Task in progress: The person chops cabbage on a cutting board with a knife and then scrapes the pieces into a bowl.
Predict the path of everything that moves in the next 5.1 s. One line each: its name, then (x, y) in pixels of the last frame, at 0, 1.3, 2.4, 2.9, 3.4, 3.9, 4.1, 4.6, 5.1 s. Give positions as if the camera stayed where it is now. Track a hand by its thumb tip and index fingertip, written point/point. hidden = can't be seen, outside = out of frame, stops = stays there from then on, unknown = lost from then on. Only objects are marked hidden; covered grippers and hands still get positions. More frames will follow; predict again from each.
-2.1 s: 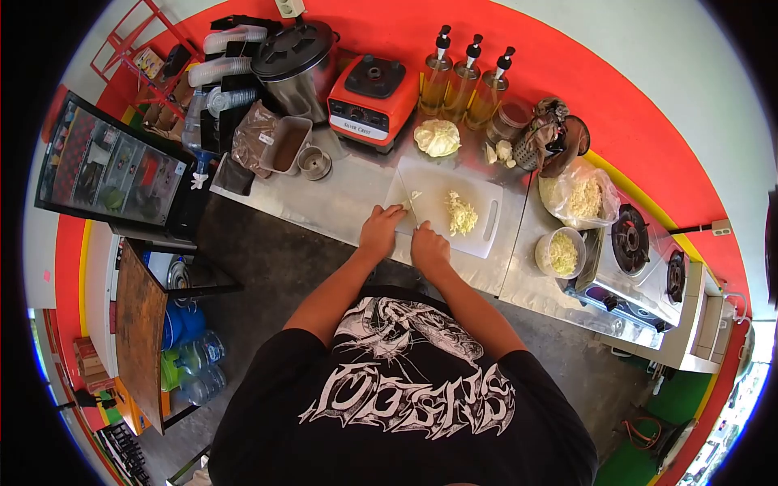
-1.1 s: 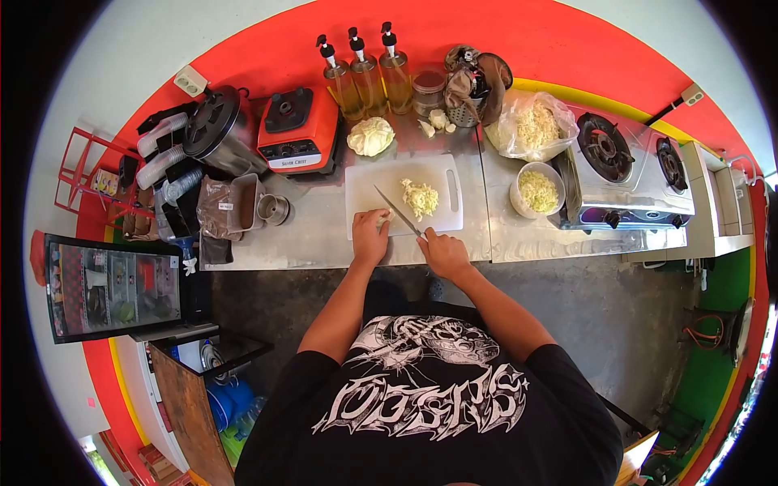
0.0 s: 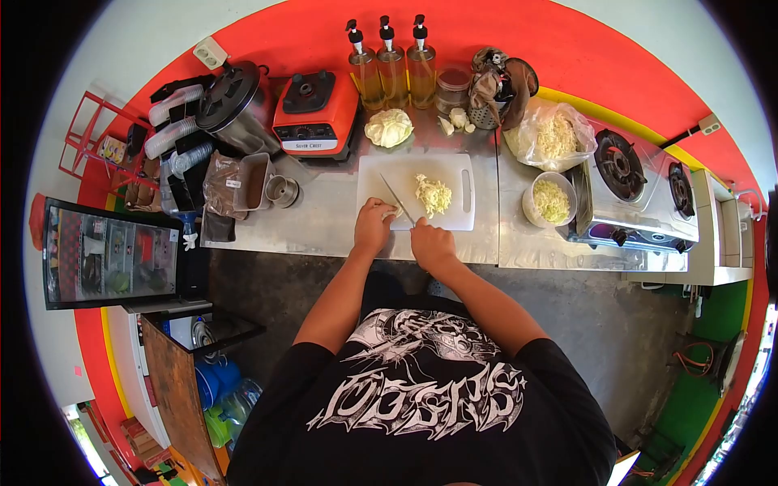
right hand: (410, 232)/(422, 232) (402, 227)/(416, 226) (414, 238)/(426, 241) (404, 225)/(417, 229) (399, 229)/(412, 235) (397, 228)/(408, 236) (391, 237)/(403, 244) stops

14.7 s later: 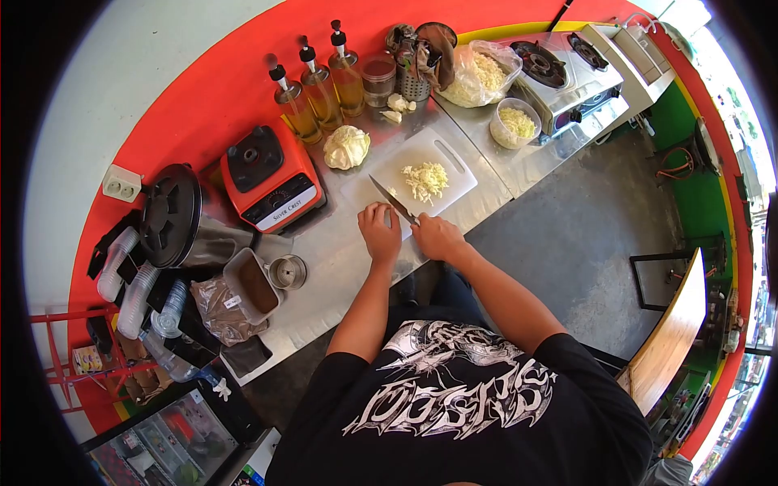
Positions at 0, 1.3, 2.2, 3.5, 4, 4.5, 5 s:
left hand: (393, 211)/(389, 206) (394, 215)/(393, 209) (390, 220)/(389, 216) (387, 222)/(385, 219) stops
right hand: (414, 227)/(426, 228) (416, 235)/(427, 232) (412, 234)/(423, 233) (403, 237)/(415, 234) (406, 241)/(418, 241) (400, 233)/(412, 231) (399, 233)/(411, 231)

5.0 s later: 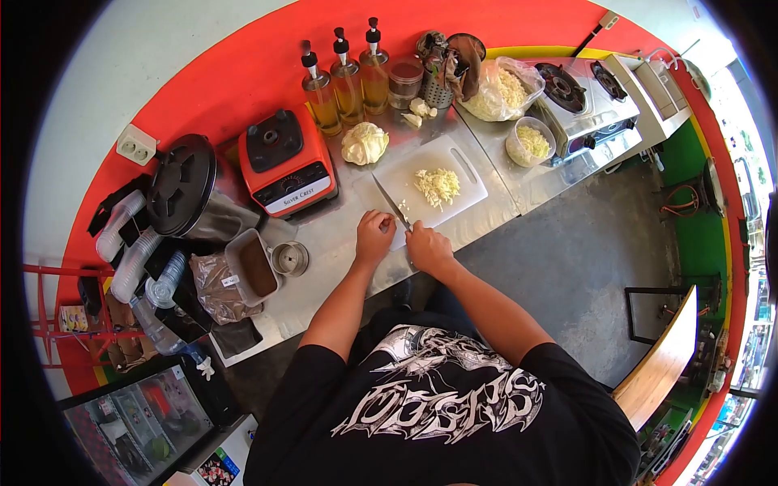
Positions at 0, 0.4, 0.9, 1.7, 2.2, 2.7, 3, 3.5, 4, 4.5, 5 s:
kitchen knife: (395, 209) (396, 211) (402, 225) (441, 206) (442, 203) (454, 219) (456, 226) (425, 211) (415, 210) (439, 198) (419, 204)
left hand: (394, 221)/(392, 220) (392, 221)/(390, 221) (381, 228)/(381, 223) (425, 212)/(421, 188) (452, 222)/(457, 208) (427, 201)/(430, 190) (403, 195)/(402, 186) (396, 207)/(396, 199) (377, 216)/(377, 203) (364, 212)/(365, 206) (367, 221)/(361, 209)
right hand: (407, 234)/(419, 234) (410, 237)/(422, 238) (416, 249)/(427, 247) (454, 216)/(449, 237) (461, 232)/(467, 225) (475, 246)/(480, 237) (471, 249)/(475, 246) (447, 233)/(447, 242) (438, 231)/(438, 239) (453, 218)/(453, 228) (442, 225)/(443, 227)

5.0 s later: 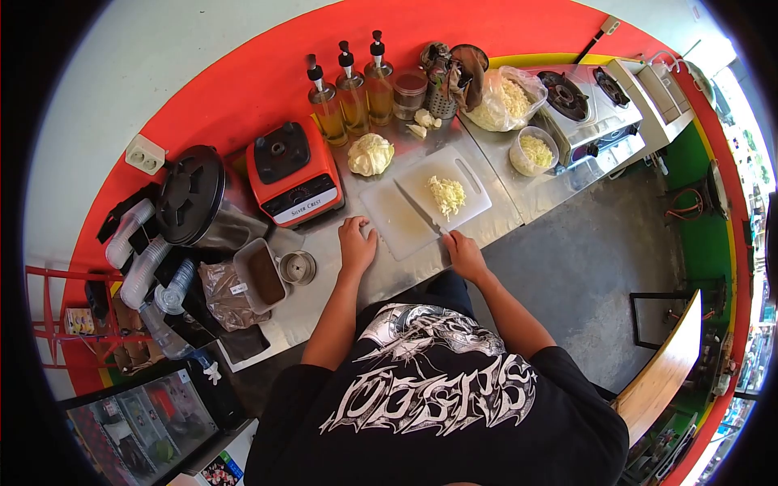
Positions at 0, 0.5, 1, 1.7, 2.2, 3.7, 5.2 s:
kitchen knife: (424, 215) (402, 234) (449, 205) (476, 185) (471, 181) (521, 164) (574, 130)
white cutting board: (425, 202) (425, 202) (425, 202) (424, 201) (422, 203) (453, 174) (498, 112)
pile of chopped cabbage: (447, 194) (447, 194) (452, 191) (448, 194) (447, 195) (486, 170) (524, 115)
left hand: (373, 232)/(367, 219) (363, 226)/(364, 222) (368, 224)/(365, 219) (386, 224)/(372, 212) (390, 213)/(366, 209) (399, 170)/(406, 165) (476, 113)/(471, 112)
right hand: (446, 235)/(448, 237) (431, 252)/(432, 262) (469, 229)/(467, 240) (478, 214)/(482, 215) (483, 200)/(485, 197) (538, 192)/(526, 198) (596, 150)/(593, 146)

